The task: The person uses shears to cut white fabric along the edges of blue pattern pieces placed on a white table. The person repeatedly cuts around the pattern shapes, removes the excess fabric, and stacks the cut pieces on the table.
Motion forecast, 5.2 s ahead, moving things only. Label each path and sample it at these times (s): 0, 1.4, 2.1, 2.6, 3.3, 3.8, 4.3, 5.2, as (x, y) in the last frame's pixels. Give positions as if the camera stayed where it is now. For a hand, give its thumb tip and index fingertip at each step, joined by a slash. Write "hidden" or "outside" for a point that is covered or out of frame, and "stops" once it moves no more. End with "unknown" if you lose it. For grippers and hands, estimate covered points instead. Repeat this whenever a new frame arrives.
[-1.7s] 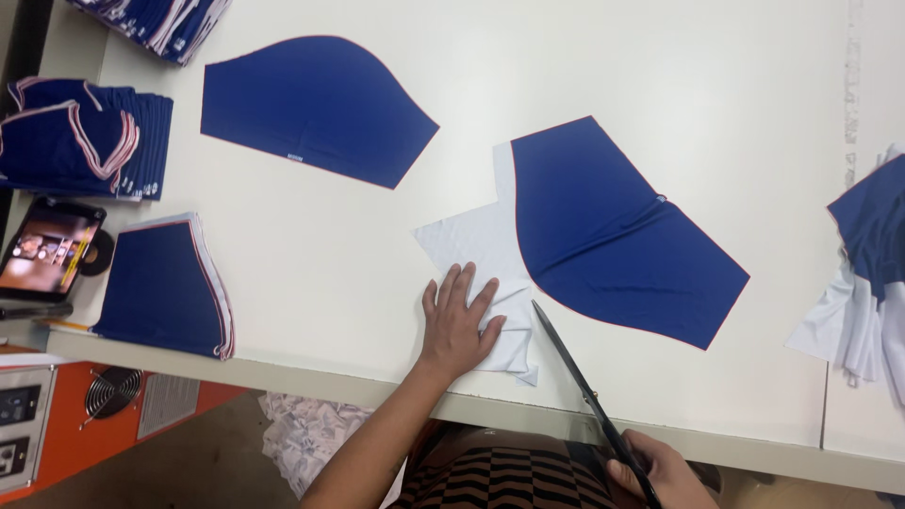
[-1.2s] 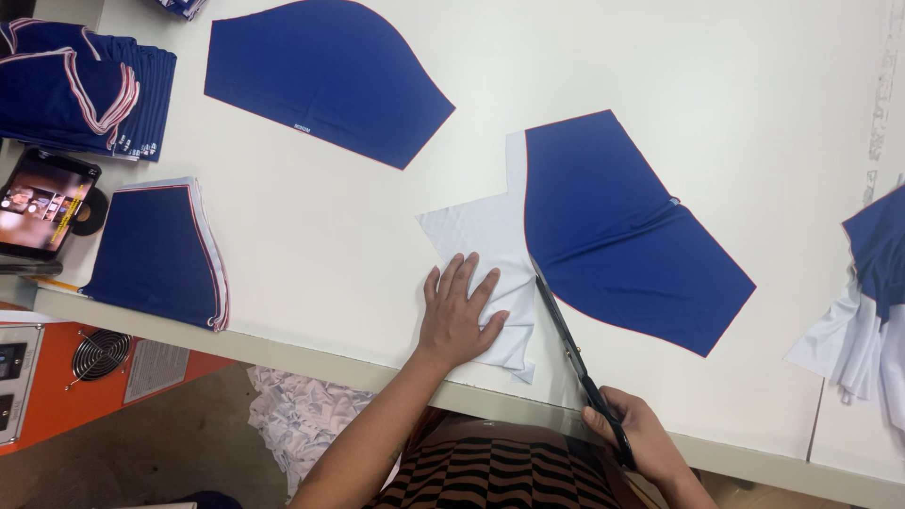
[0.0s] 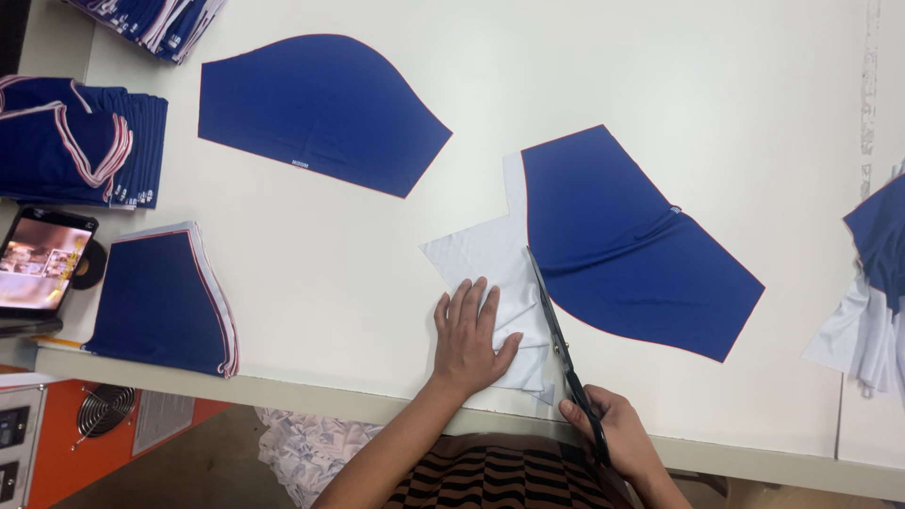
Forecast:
black tailor's shears: (564, 353) (539, 325) (533, 325) (534, 288) (536, 284) (537, 260) (543, 255) (553, 233)
left hand: (515, 335)/(491, 290) (474, 305)/(456, 246) (471, 304)/(453, 244) (471, 302)/(452, 243) (496, 235)/(487, 195) (505, 213)/(495, 160) (505, 214)/(496, 163) (509, 228)/(495, 175)
right hand: (560, 398)/(572, 419) (529, 372)/(532, 392) (515, 365)/(520, 389) (518, 327)/(525, 354) (522, 330)/(530, 355) (530, 299)/(537, 324) (537, 298)/(545, 319) (553, 277)/(576, 300)

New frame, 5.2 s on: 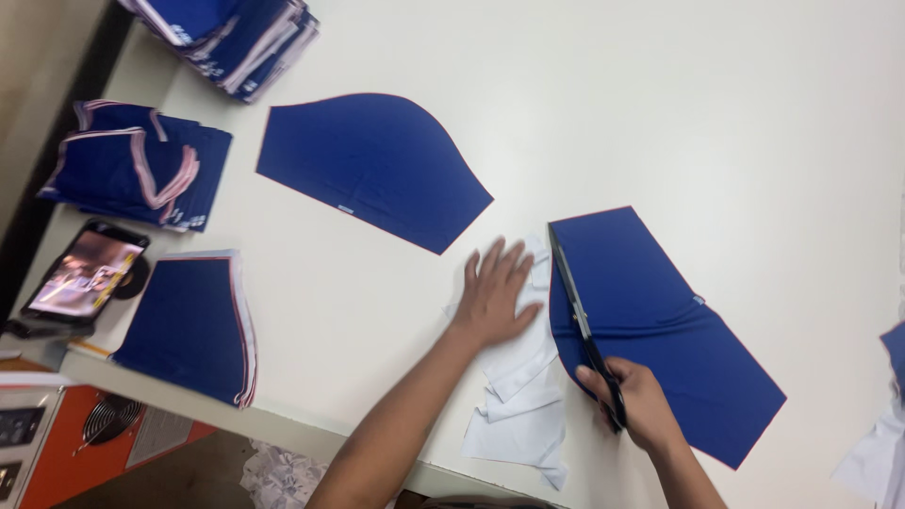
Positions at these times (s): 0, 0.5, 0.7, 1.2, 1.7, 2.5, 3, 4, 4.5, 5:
black tailor's shears: (583, 324) (820, 374) (819, 375) (862, 416) hidden hidden hidden hidden (822, 390) (822, 390)
blue sleeve piece with red outline: (653, 329) (653, 329) (653, 329) (635, 396) (578, 394) (573, 334) (525, 341) (487, 378) stops
blue sleeve piece with red outline: (373, 167) (373, 167) (373, 167) (373, 167) (373, 167) (373, 167) (373, 167) (407, 150) (510, 308) (516, 361)
white fabric offcut: (518, 370) (410, 495) hidden hidden hidden hidden hidden hidden hidden hidden
left hand: (539, 312)/(531, 258) outside/(401, 494) (472, 491)/(466, 466) outside/(614, 501) (521, 446)/(487, 406) (458, 383)/(450, 342) (346, 315)/(349, 297) (275, 180)/(275, 178) (381, 349)/(381, 346) (386, 404)/(387, 397)
right hand: (578, 369)/(599, 395) (777, 420)/(822, 452) (775, 431)/(814, 444) (831, 437)/(858, 428) (647, 378)/(642, 336) (627, 372)/(647, 345) (588, 395)/(601, 379) (507, 200)/(501, 193) (635, 397)/(624, 381) (624, 467)/(619, 453)

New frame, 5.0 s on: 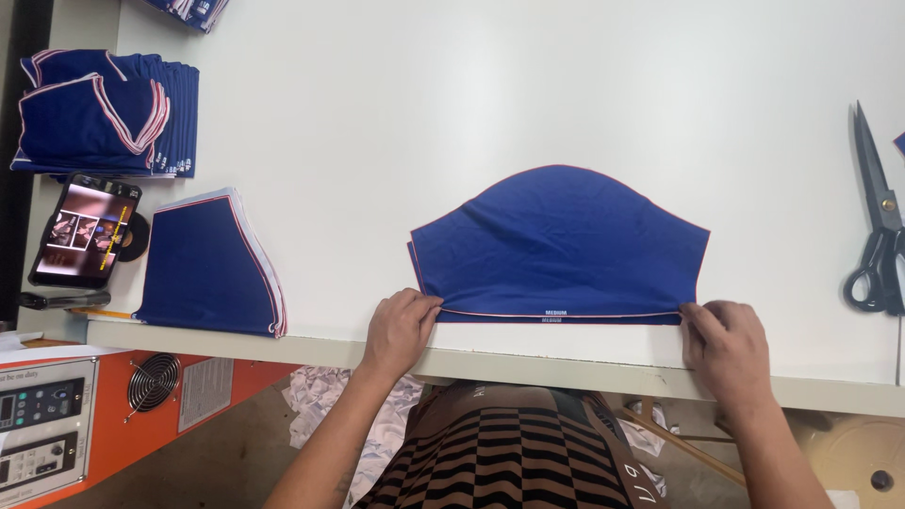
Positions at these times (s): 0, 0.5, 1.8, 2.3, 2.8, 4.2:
blue sleeve piece with red outline: (554, 320) hidden (569, 234) (577, 283) (569, 279) (567, 238)
blue sleeve piece with red outline: (559, 246) (554, 251) (571, 195) hidden hidden (571, 213)
left hand: (438, 308)/(438, 301) (434, 324)/(432, 309) (426, 250)/(425, 243) (383, 258)/(384, 251) (444, 212)/(438, 210) (391, 245)/(389, 239)
right hand: (689, 319)/(684, 306) (669, 330)/(672, 316) (720, 244)/(719, 232) (783, 268)/(780, 251) (685, 232)/(690, 229) (660, 182)/(667, 186)

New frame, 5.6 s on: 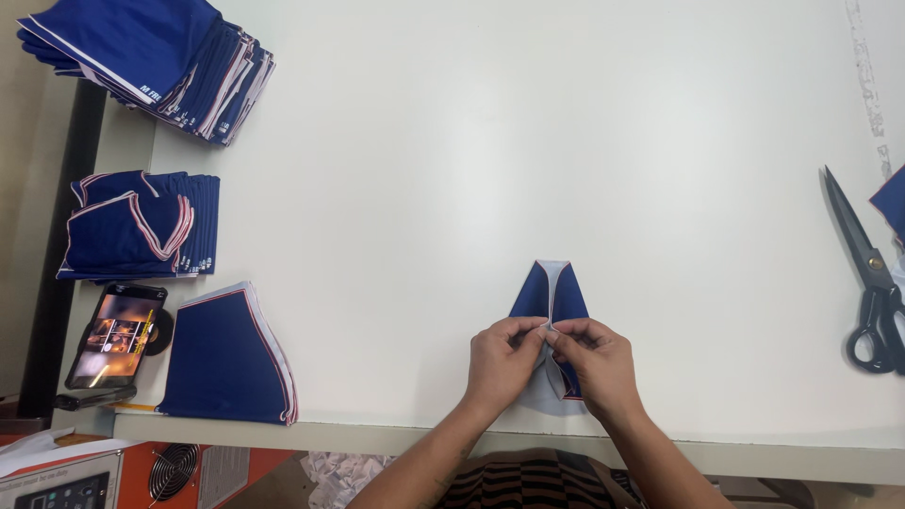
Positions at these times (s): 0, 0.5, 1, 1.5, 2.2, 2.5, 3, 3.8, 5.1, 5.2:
blue sleeve piece with red outline: (549, 314) (545, 316) (553, 383) (544, 226) (503, 319) (502, 312) (507, 313) (467, 329) (245, 361) (246, 354)
left hand: (540, 329)/(542, 321) (544, 338)/(542, 324) (550, 362)/(551, 353) (430, 246)/(433, 239) (405, 301)/(415, 283) (474, 374)/(446, 372) (478, 364)/(449, 369) (407, 346)/(400, 336) (209, 387)/(185, 383) (211, 380)/(184, 374)
right hand: (552, 333)/(550, 329) (564, 349)/(547, 328) (571, 358)/(543, 320) (599, 230)/(602, 213) (509, 401)/(517, 375) (565, 324)/(591, 291) (573, 336)/(597, 340) (531, 339)/(532, 343) (315, 392)/(338, 393) (330, 392)/(352, 388)

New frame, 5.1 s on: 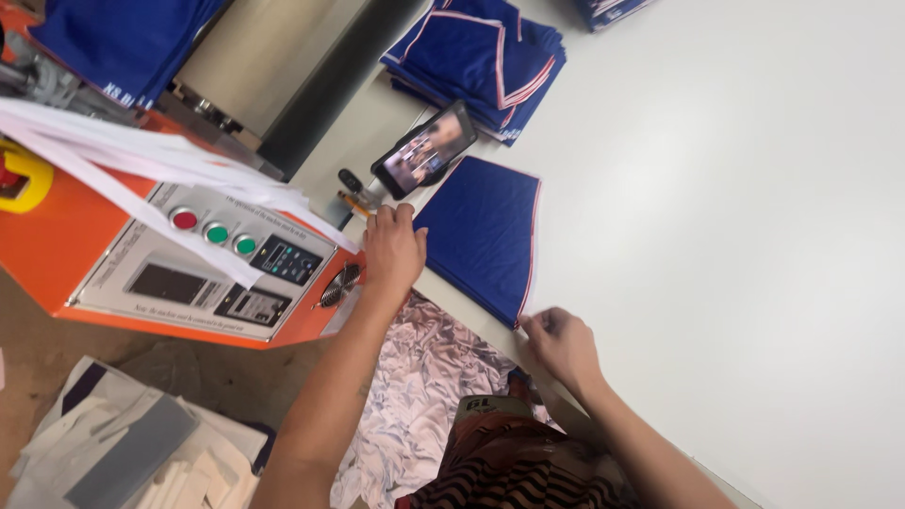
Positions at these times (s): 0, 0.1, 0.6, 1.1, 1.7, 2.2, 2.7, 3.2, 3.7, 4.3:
blue sleeve piece with red outline: (478, 238) (456, 204) stops
white fabric with blue sleeve print: hidden hidden outside outside outside outside outside (843, 374) (788, 388) (801, 352)
left hand: (428, 231)/(415, 212) (443, 230)/(428, 205) (513, 252)/(510, 197) (651, 301)/(652, 271) outside outside outside (744, 452)/(731, 447) (789, 347)/(810, 328) (732, 264)/(709, 228)
right hand: (527, 318)/(536, 333) (542, 331)/(550, 339) (712, 499)/(715, 506) outside outside outside outside outside outside/(866, 505) outside

